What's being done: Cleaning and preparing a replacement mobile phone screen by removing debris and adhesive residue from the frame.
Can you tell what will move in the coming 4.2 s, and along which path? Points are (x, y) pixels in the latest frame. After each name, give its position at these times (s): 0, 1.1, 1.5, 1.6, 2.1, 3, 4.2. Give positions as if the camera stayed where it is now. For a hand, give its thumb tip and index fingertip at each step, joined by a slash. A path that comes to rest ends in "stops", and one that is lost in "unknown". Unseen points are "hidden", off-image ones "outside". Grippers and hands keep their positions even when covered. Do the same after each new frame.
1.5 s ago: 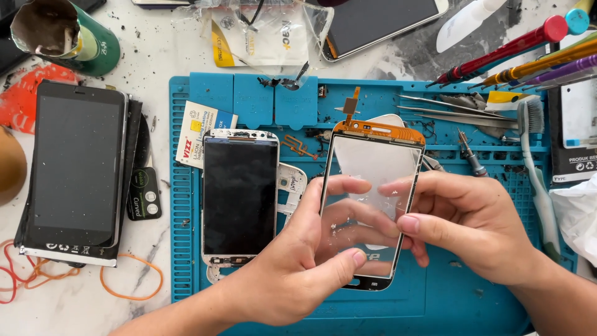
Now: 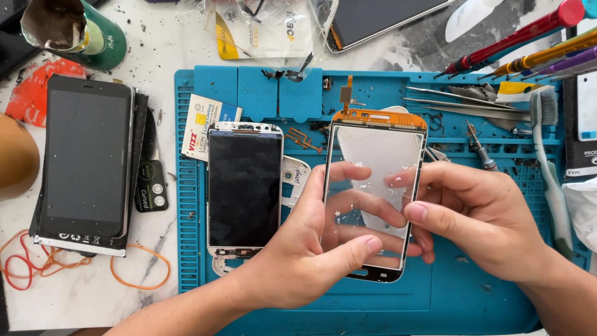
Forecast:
clear touchscreen glass with orange flex strip: (371, 194) (373, 194) (374, 193) (374, 193) (373, 194) (321, 126) (332, 134)
left hand: (374, 250)/(367, 174) (368, 261)/(364, 174) (367, 264)/(367, 177) (367, 264)/(367, 178) (365, 265)/(367, 182) (334, 204)/(311, 94) (338, 200)/(317, 97)
right hand: (417, 213)/(395, 189) (402, 238)/(394, 192) (398, 242)/(395, 192) (397, 243)/(394, 192) (395, 243)/(395, 190) (573, 100)/(566, 84) (511, 143)/(508, 120)

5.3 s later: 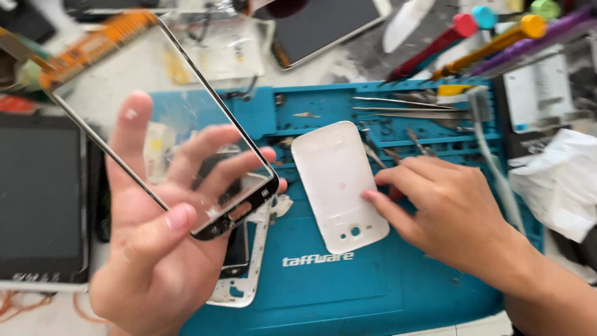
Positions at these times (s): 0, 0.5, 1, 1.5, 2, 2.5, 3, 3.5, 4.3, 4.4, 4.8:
clear touchscreen glass with orange flex strip: (163, 129) (109, 125) (180, 129) (170, 144) (183, 139) (261, 146) (365, 102) (364, 85) (339, 92) (334, 100) (323, 115)
white phone back cover: (340, 187) (407, 132) (306, 159) stops
phone LCD assembly with white edge: (233, 247) (233, 247) (233, 247) (233, 247) (233, 247) (233, 247) (233, 247) (167, 247) (125, 259) (133, 249) (134, 241)
white plastic phone midframe: (250, 257) (250, 257) (250, 257) (250, 257) (250, 257) (250, 257) (250, 257) (193, 319) (143, 296) (137, 293) (113, 282)
gray precision screwdriver: (418, 145) (418, 145) (418, 145) (424, 157) (396, 177) stops
left hand: (189, 221)/(142, 97) (136, 207)/(86, 96) (174, 204)/(139, 100) (191, 169)/(168, 117) (185, 181)/(155, 109) (265, 225)/(244, 119) (225, 186)/(163, 117) (218, 235)/(141, 159) (193, 222)/(143, 177) (196, 220)/(181, 210) (218, 215)/(209, 218)
right hand: (373, 195)/(379, 184) (451, 128)/(441, 123) (460, 156)/(445, 141) (447, 181)/(459, 165) (472, 157)/(462, 151) (418, 205)/(397, 159) (442, 157)/(425, 120) (432, 136)/(419, 99) (409, 133)/(393, 99) (404, 137)/(388, 105) (398, 150)/(375, 119)

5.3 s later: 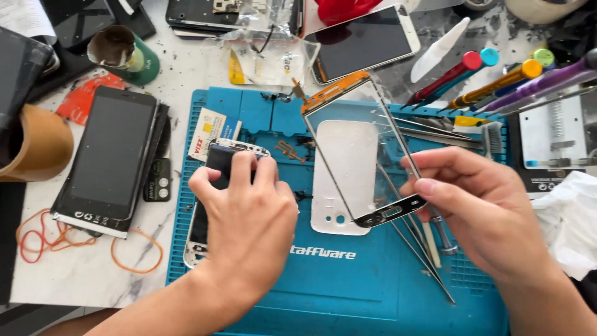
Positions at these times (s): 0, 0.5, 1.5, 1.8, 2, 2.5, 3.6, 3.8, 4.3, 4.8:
clear touchscreen glass with orange flex strip: (362, 149) (381, 159) (382, 160) (372, 163) (376, 158) (345, 172) (342, 175) (343, 176) (344, 180) (344, 173)
phone LCD assembly with white edge: (224, 196) (229, 191) (224, 193) (241, 200) stops
white plastic phone midframe: (196, 250) (198, 237) (198, 252) (206, 255) (212, 256) (227, 260) stops
small dark scraper blade: hidden hidden hidden hidden (300, 196) (369, 208) (379, 215) (380, 211) (376, 224) (377, 220)
left hand: (278, 200)/(271, 198) (293, 203)/(274, 204) (294, 212)/(285, 207) (287, 202)/(282, 190) (296, 212)/(302, 189) (365, 216)/(375, 205) (344, 222)/(300, 130) (346, 225)/(302, 132) (346, 223)/(302, 135) (344, 214)/(320, 149)
right hand: (428, 187)/(409, 162) (415, 211)/(406, 183) (410, 200)/(404, 180) (402, 208)/(396, 186) (402, 209)/(390, 180) (393, 226)/(403, 179) (394, 231)/(383, 213) (397, 228)/(387, 211) (396, 238)/(384, 220) (394, 234)/(384, 217)

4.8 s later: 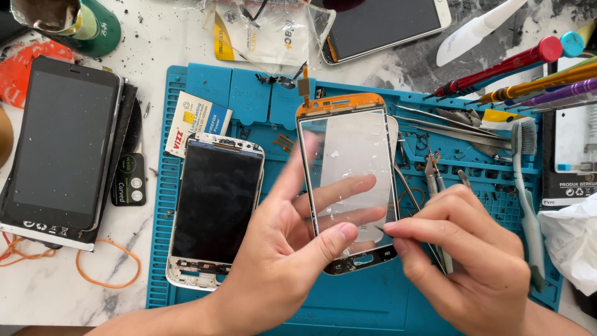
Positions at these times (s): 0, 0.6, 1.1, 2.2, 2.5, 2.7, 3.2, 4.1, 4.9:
clear touchscreen glass with orange flex strip: (349, 180) (332, 184) (329, 187) (333, 191) (330, 190) (334, 190) (328, 191) (334, 194) (345, 193)
small dark scraper blade: (381, 230) (362, 229) (361, 221) (355, 226) (363, 214) (356, 222) (362, 216) (353, 226) (368, 224)
left hand: (347, 237)/(319, 144) (342, 233)/(335, 184) (340, 229)/(332, 190) (344, 233)/(335, 194) (345, 232)/(335, 193) (347, 235)/(338, 193) (344, 234)/(333, 196) (349, 246)/(338, 198) (349, 266)/(345, 200)
right hand: (398, 246)/(390, 229) (383, 240)/(372, 225) (375, 232)/(368, 220) (370, 238)/(362, 227) (376, 229)/(369, 216) (369, 234)/(363, 223) (376, 230)/(368, 219) (365, 241)/(359, 229) (382, 234)/(378, 223)

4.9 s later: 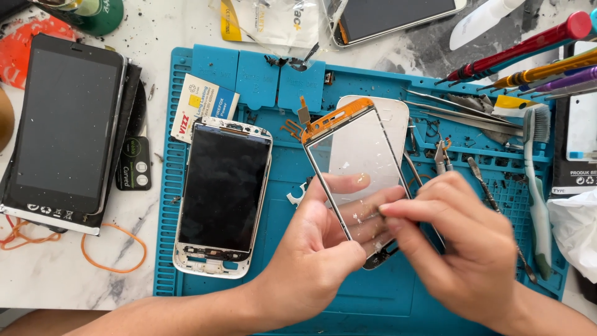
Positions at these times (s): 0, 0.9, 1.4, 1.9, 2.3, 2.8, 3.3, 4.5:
clear touchscreen glass with orange flex strip: (358, 179) (387, 208) (385, 211) (384, 212) (383, 212) (382, 214) (397, 210) (338, 177)
small dark scraper blade: (380, 212) (406, 183) (399, 183) (396, 183) (392, 186) (386, 196) (423, 190) (382, 224)
left hand: (360, 254)/(358, 187) (369, 276)/(397, 178) (380, 282)/(393, 182) (377, 284)/(390, 183) (380, 283)/(390, 184) (379, 282)/(394, 184) (370, 287)/(407, 182) (352, 221)/(340, 154)
right hand: (394, 222)/(391, 211) (422, 193)/(415, 182) (412, 194)/(405, 180) (407, 197)/(402, 184) (406, 200)/(400, 186) (400, 205)/(393, 196) (439, 201)/(437, 189) (401, 233)/(389, 223)

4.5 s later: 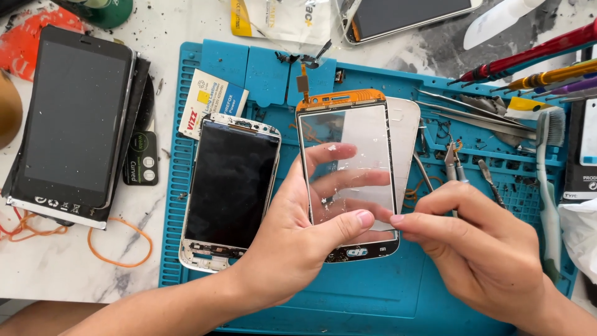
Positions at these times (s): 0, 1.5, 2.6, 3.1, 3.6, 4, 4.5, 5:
clear touchscreen glass with orange flex strip: (347, 174) (332, 167) (330, 164) (336, 161) (358, 153) (338, 160) (327, 182) (339, 188)
small dark scraper blade: (391, 222) (389, 229) (388, 228) (376, 238) (405, 217) (400, 223) (407, 216) (429, 212)
left hand: (362, 219)/(350, 150) (348, 209)/(331, 140) (348, 207)/(329, 136) (346, 199)/(334, 135) (358, 244)/(363, 128) (359, 258)/(369, 123) (382, 272)/(367, 114) (392, 269)/(371, 125)
right hand: (411, 232)/(398, 222) (409, 245)/(399, 231) (403, 244)/(397, 229) (394, 251)/(387, 236) (417, 227)/(418, 217) (413, 237)/(412, 221) (420, 233)/(422, 215) (438, 229)/(436, 205)

